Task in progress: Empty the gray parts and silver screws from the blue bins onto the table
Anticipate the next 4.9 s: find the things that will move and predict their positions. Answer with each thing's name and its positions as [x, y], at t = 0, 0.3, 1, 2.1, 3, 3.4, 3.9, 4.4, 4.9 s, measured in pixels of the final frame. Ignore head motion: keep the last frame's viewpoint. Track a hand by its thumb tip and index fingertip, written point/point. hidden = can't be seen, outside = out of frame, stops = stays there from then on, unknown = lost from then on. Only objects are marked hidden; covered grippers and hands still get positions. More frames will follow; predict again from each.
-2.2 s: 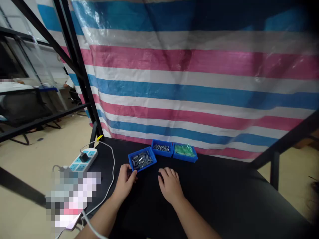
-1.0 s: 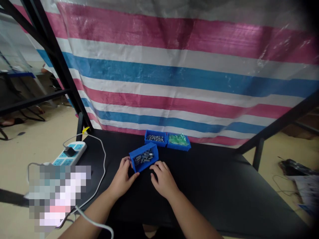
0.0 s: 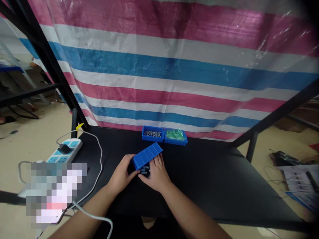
blue plastic bin: [148, 155] [149, 156] [142, 150] [128, 142] [124, 141] [123, 140] [128, 137] [128, 131] [126, 130]
left hand: [137, 169]/[136, 154] [139, 170]/[140, 157] [137, 165]/[132, 153] [129, 158]/[119, 149] [125, 155]/[115, 145] [121, 148]/[110, 138] [134, 143]/[133, 135] [134, 136]/[135, 127] [146, 145]/[150, 140]
right hand: [141, 175]/[146, 154] [139, 176]/[143, 158] [138, 178]/[141, 161] stops

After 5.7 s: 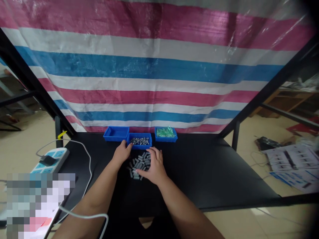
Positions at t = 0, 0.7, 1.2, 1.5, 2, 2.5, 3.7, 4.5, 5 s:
blue plastic bin: [140, 141] [138, 142] [134, 140] [134, 140] [134, 142] [136, 143] [139, 144] [140, 145] [135, 139]
bunch of silver screws: [140, 141] [138, 142] [134, 140] [134, 142] [135, 147] [137, 150] [139, 157] [141, 162] [140, 160]
left hand: [132, 143]/[129, 146] [130, 143]/[126, 146] [126, 141]/[117, 142] [125, 142]/[116, 142] [128, 145]/[118, 143] [130, 147]/[119, 144] [132, 152]/[121, 149] [133, 154]/[123, 149] [126, 142]/[118, 145]
right hand: [137, 171]/[146, 150] [137, 174]/[146, 146] [133, 180]/[144, 147] [132, 180]/[143, 147] [132, 179]/[143, 148] [133, 174]/[146, 146] [134, 170]/[147, 145] stops

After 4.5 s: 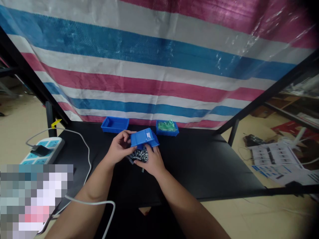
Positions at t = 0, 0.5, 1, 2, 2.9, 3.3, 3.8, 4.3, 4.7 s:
blue plastic bin: [145, 138] [138, 132] [138, 129] [143, 128] stops
bunch of gray parts: [136, 157] [136, 157] [136, 157] [136, 157] [141, 156] stops
left hand: [137, 147]/[126, 142] [129, 134]/[120, 137] [130, 131]/[123, 131] [141, 134]/[138, 132] [140, 165]/[141, 144] [144, 157]/[147, 141] [142, 158]/[144, 143] [137, 169]/[141, 139] [140, 164]/[144, 143]
right hand: [136, 162]/[144, 143] [136, 160]/[142, 143] [133, 170]/[137, 148] [132, 173]/[136, 149] [138, 171]/[149, 142] [139, 162]/[144, 142] [143, 156]/[145, 144] [141, 169]/[145, 141] [142, 163]/[142, 144]

